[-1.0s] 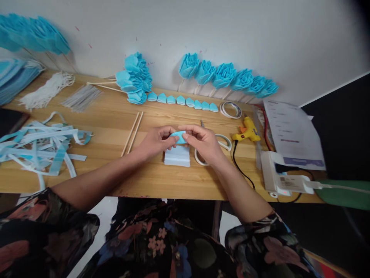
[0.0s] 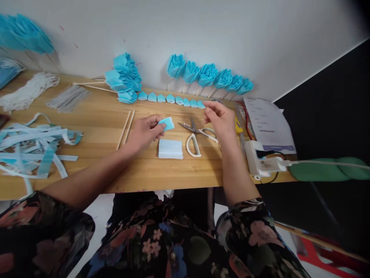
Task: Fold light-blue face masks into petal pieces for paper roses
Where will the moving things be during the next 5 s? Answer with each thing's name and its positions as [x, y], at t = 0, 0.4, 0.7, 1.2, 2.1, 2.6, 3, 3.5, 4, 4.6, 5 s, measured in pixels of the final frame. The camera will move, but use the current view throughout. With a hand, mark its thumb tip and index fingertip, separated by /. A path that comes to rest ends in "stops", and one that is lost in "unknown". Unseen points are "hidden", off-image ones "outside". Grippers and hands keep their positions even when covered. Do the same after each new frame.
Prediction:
light-blue mask petal piece: [166, 124] [166, 124] [166, 123] [167, 124] [170, 129] [169, 129] [168, 127] [171, 132] [171, 131] [169, 127] [170, 128]
left hand: [167, 125]/[163, 129] [167, 125]/[163, 128] [168, 125]/[163, 128] [167, 125]/[163, 128] [171, 131]/[166, 134] [170, 131]/[166, 134] [169, 128]/[166, 132] [169, 131]/[167, 136] [172, 137]/[165, 139] [170, 126]/[164, 130] [170, 127]/[164, 131]
right hand: [205, 108]/[201, 103] [195, 124]/[189, 121] [193, 122]/[189, 121] [186, 125]/[184, 126] [178, 127]/[173, 128] [175, 130]/[169, 131] [174, 130]/[169, 131] [175, 131]/[170, 117] [174, 131]/[169, 117] [196, 118]/[192, 115] [189, 125]/[187, 126]

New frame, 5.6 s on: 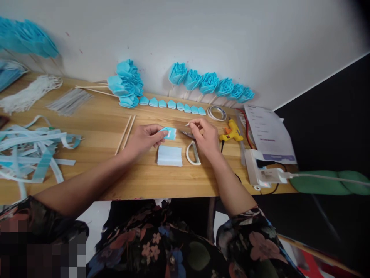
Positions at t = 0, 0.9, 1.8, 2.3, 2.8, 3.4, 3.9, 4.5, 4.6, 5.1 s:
left hand: [170, 132]/[165, 138] [169, 133]/[164, 140] [171, 134]/[167, 140] [174, 139]/[170, 140] [171, 135]/[166, 137] [174, 136]/[168, 136] [174, 139]/[170, 138] [171, 134]/[166, 141] stops
right hand: [191, 124]/[189, 127] [177, 136]/[173, 137] [182, 129]/[179, 118] [173, 138]/[171, 121] [189, 128]/[185, 116] [191, 133]/[189, 132] [195, 122]/[193, 125] [176, 131]/[169, 129] [175, 128]/[169, 127] [179, 133]/[172, 132]

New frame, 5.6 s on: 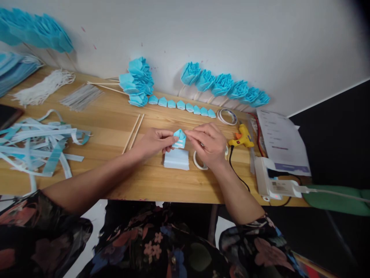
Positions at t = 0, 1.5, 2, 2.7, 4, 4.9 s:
right hand: [189, 135]/[183, 134] [184, 135]/[179, 122] [179, 144]/[174, 127] [179, 143]/[174, 130] [180, 145]/[173, 131] [182, 142]/[175, 131]

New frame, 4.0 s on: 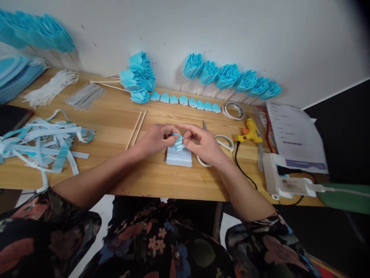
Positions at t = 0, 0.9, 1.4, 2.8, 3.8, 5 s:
light-blue mask petal piece: [179, 142] [179, 139] [179, 133] [179, 129] [183, 141] [205, 104]
right hand: [183, 142]/[175, 127] [185, 138]/[177, 127] [183, 138]/[177, 125] [184, 138]/[178, 122] [189, 135]/[182, 121] [211, 98]/[209, 93]

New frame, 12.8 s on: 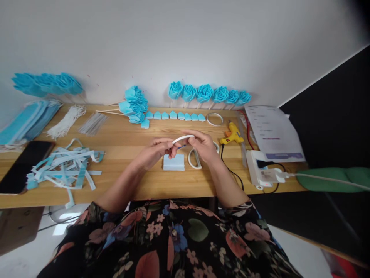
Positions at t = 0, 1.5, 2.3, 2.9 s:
thin white tape roll: [183, 141] [169, 133] [169, 133] [179, 143]
white-handled scissors: [198, 153] [198, 147] [191, 164] [186, 164]
left hand: [174, 143]/[179, 148] [159, 126]/[168, 140] [159, 131]/[172, 141] [172, 151]/[174, 159]
right hand: [188, 138]/[181, 133] [201, 152]/[199, 143] [203, 169]/[178, 161] [200, 170]/[173, 162]

